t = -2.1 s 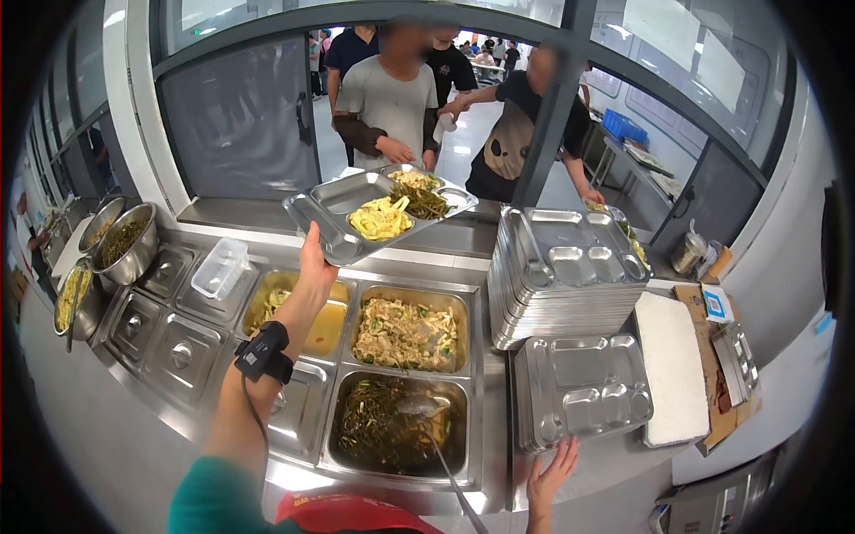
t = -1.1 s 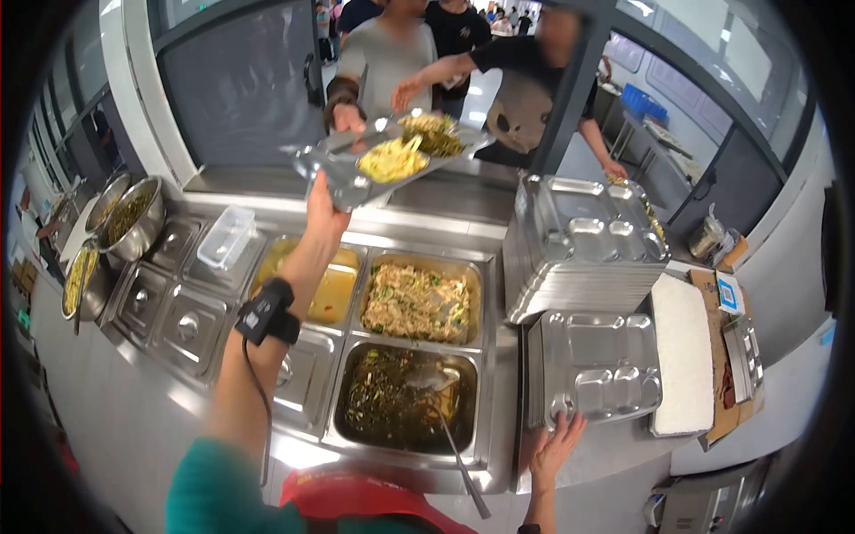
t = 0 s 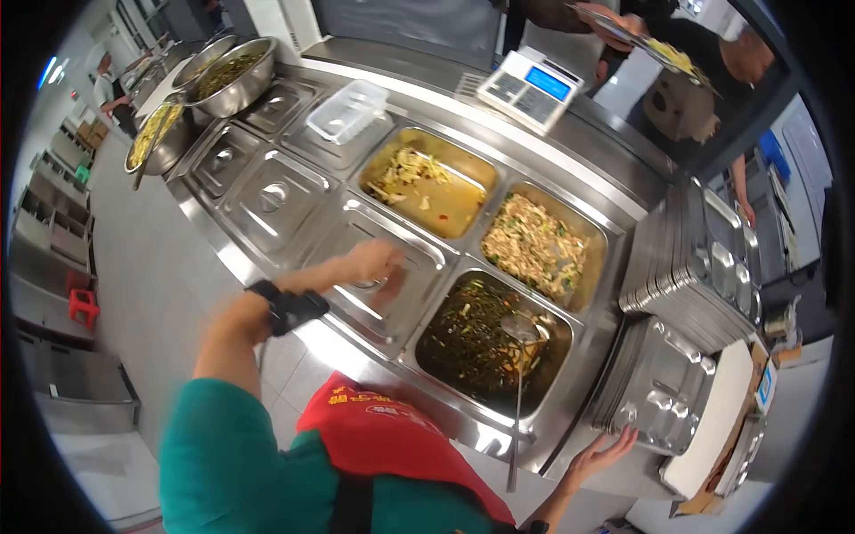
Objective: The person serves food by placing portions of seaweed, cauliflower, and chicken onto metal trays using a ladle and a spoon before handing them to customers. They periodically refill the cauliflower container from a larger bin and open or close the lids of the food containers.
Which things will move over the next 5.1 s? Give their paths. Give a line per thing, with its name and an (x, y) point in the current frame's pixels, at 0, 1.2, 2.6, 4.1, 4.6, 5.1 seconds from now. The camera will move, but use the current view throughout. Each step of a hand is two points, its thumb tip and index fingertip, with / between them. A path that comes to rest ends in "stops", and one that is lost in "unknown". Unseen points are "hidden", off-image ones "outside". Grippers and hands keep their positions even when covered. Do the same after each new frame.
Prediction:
square steel pan lid: (375, 275) (204, 167) (228, 158) stops
nearly empty steel pan of yellow vegetables: (427, 183) (370, 193) (347, 246) stops
full steel pan of yellow vegetables: hidden hidden (326, 328) (326, 328) (327, 324) (282, 325)
left hand: (391, 268)/(400, 261) (202, 172)/(207, 167) (302, 441)/(298, 431) (413, 345)/(414, 340) (400, 335)/(406, 339) (340, 341)/(345, 348)
right hand: (610, 434)/(629, 426) (356, 242)/(351, 244) (346, 452)/(343, 437) (401, 416)/(405, 423) (400, 410)/(407, 411) (431, 338)/(449, 336)

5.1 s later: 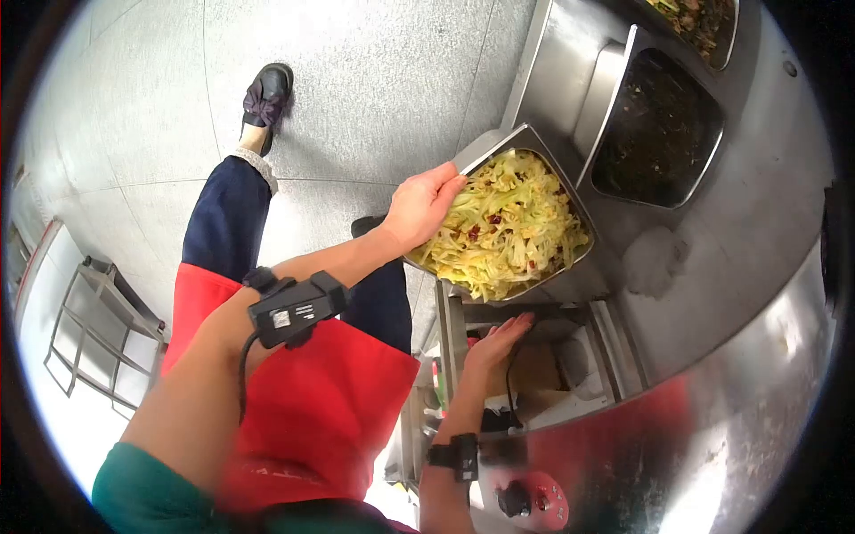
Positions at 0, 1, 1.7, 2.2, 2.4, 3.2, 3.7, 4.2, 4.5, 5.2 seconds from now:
full steel pan of yellow vegetables: (501, 220) (385, 130) hidden (749, 360) (746, 327) (739, 291) (734, 269) stops
steel compartment meal tray: (509, 445) (509, 445) (509, 445) (509, 445) (509, 445) (509, 445) (509, 445) (509, 445) (509, 458) (499, 470)
left hand: (461, 180)/(449, 189) (283, 83)/(284, 96) unknown
right hand: (530, 326)/(530, 315) (464, 212)/(447, 215) (580, 527)/(548, 525) (682, 432)/(688, 404) (692, 407)/(695, 381) (704, 373)/(694, 354) (660, 465)/(662, 448) (468, 452)/(485, 464) (474, 461)/(480, 462) (427, 473)/(440, 479)

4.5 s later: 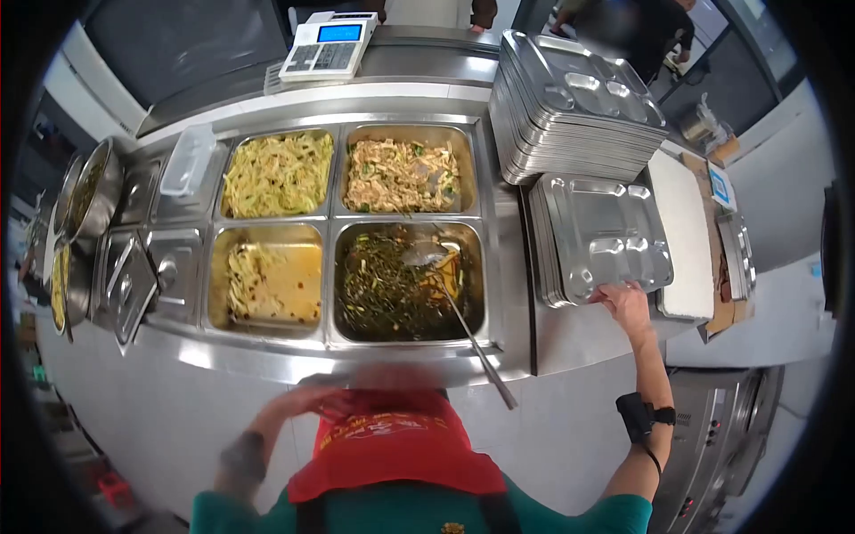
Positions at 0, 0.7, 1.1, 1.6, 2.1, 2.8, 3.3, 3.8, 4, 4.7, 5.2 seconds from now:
steel compartment meal tray: (608, 236) (545, 295) (310, 338) (330, 405) (330, 390) (307, 289) (302, 226) (320, 225) (314, 233) (315, 284) (325, 277)
long steel ladle: (462, 320) (462, 320) (471, 290) (496, 334) (494, 352) (487, 343) (486, 319) (434, 294) (412, 280) (460, 204) (464, 221)
left hand: (335, 389)/(349, 395) (478, 329)/(480, 318) (264, 429)/(274, 418) (286, 461)/(294, 454) (293, 462)/(301, 451) (274, 366)/(284, 359) (259, 279)/(271, 274) (270, 271)/(286, 269) (260, 279)/(276, 277) (262, 349)/(272, 347) (270, 341)/(280, 341)
right hand: (605, 301)/(604, 292) (512, 409)/(510, 399) (523, 352)/(513, 332) (522, 388)/(516, 367) (532, 401)/(521, 382) (518, 390)/(510, 370) (528, 420)/(522, 390) (433, 391)/(442, 362) (446, 385)/(438, 355) (503, 243)/(489, 216) (490, 244)/(481, 231)

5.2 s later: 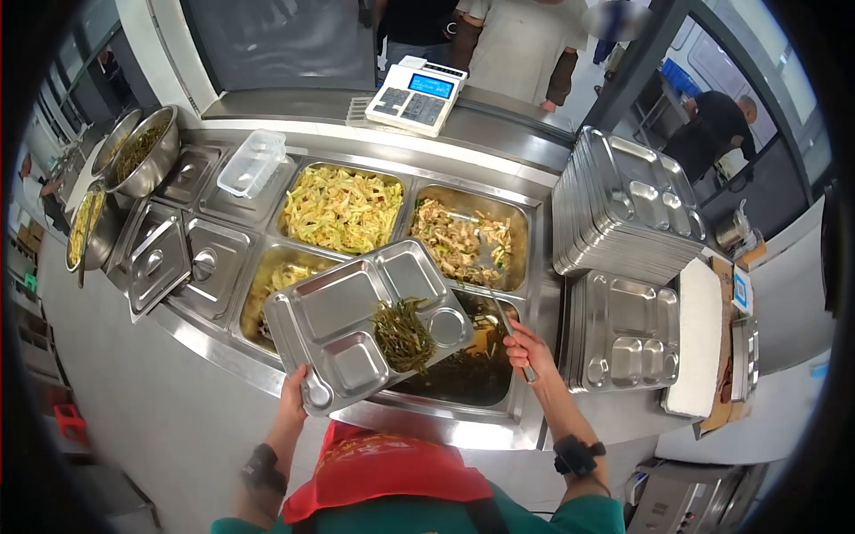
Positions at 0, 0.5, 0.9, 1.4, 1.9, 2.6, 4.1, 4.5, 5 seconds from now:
steel compartment meal tray: (367, 324) (380, 311) (365, 312) (311, 343) (273, 336) (260, 316) (310, 254) (344, 244) (438, 123)
long steel ladle: (497, 304) (507, 325) (455, 327) (401, 257) (354, 272) (376, 262) (390, 344) (455, 316) (484, 380)
left hand: (302, 365)/(310, 367) (321, 339)/(328, 337) (310, 341)/(318, 337) (270, 392)/(278, 388) (249, 394)/(256, 392) (244, 374)/(249, 370) (276, 286)/(298, 282) (300, 259)/(320, 261) (340, 125)/(358, 124)
right hand: (517, 333)/(511, 319) (536, 367)/(532, 347) (495, 406)/(494, 383) (430, 293)/(433, 274) (384, 289)/(382, 276) (417, 292)/(412, 275) (450, 420)/(446, 389) (473, 428)/(483, 399) (498, 432)/(502, 415)

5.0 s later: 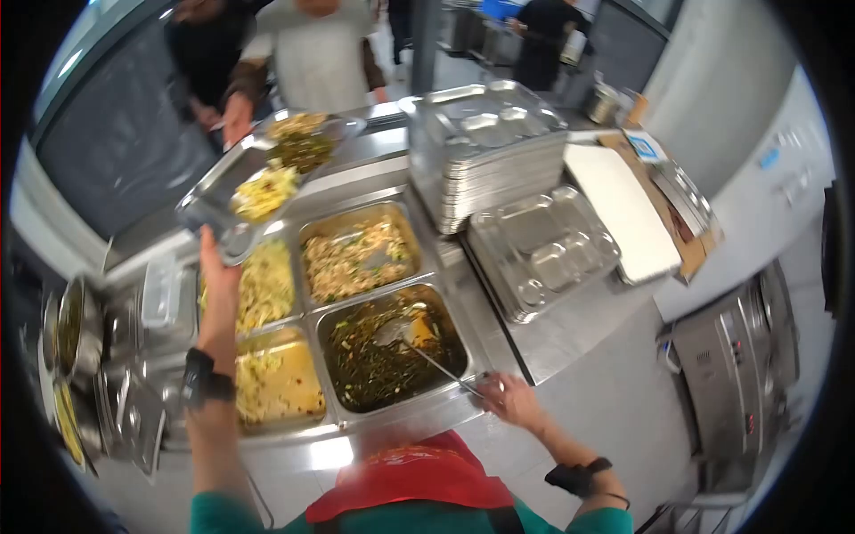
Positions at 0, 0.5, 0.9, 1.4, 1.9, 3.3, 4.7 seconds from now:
steel compartment meal tray: (267, 180) (276, 121) (311, 69) (311, 69) hidden hidden hidden
steel compartment meal tray: (545, 250) (559, 231) (560, 255) (455, 335) (288, 418) (293, 375) (354, 392)
long steel ladle: (438, 366) (466, 350) (466, 350) (467, 364) (468, 376) (473, 401) (395, 270)
left hand: (204, 226)/(218, 216) (198, 176)/(208, 168) (257, 148)/(279, 145) (380, 385)/(381, 380) (278, 490)/(284, 479) (289, 435)/(291, 427) (342, 468)/(342, 462)
right hand: (489, 400)/(481, 385) (565, 288)/(566, 281) (520, 319)/(528, 311) (492, 422)/(478, 414) (527, 401)/(511, 384) (528, 428)/(513, 414) (446, 290)/(426, 280)

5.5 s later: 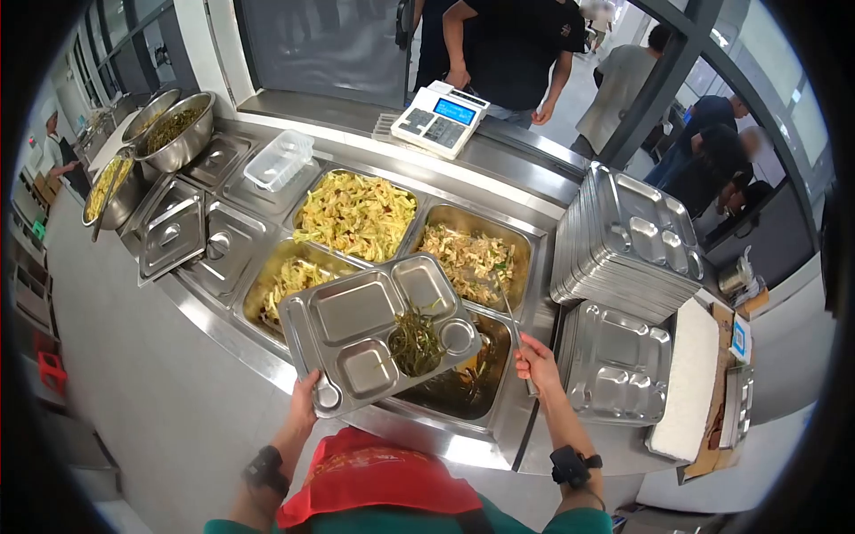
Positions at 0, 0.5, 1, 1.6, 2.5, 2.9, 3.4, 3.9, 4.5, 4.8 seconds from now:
steel compartment meal tray: (379, 331) (387, 330) (336, 325) (190, 222) (288, 283) (364, 240) (399, 228) (418, 127) (419, 72) (453, 59)
long steel ladle: (509, 314) (483, 333) (432, 228) (259, 179) (398, 292) (411, 326) (490, 318) (365, 325) (349, 249) (354, 258)
left hand: (316, 372)/(318, 365) (324, 364)/(329, 359) (279, 370)/(281, 364) (159, 263)/(165, 264) (251, 319)/(258, 316) (303, 262)/(318, 265) (332, 236)/(349, 241) (352, 123)/(368, 123) (351, 71)/(371, 72) (349, 84)/(367, 94)
right hand: (522, 347)/(521, 334) (515, 413)/(514, 392) (466, 279)/(459, 259) (266, 189)/(272, 189) (424, 340)/(420, 318) (427, 416)/(432, 389) (476, 424)/(490, 393) (401, 397)/(395, 372) (371, 299)/(368, 279) (383, 331)/(380, 307)

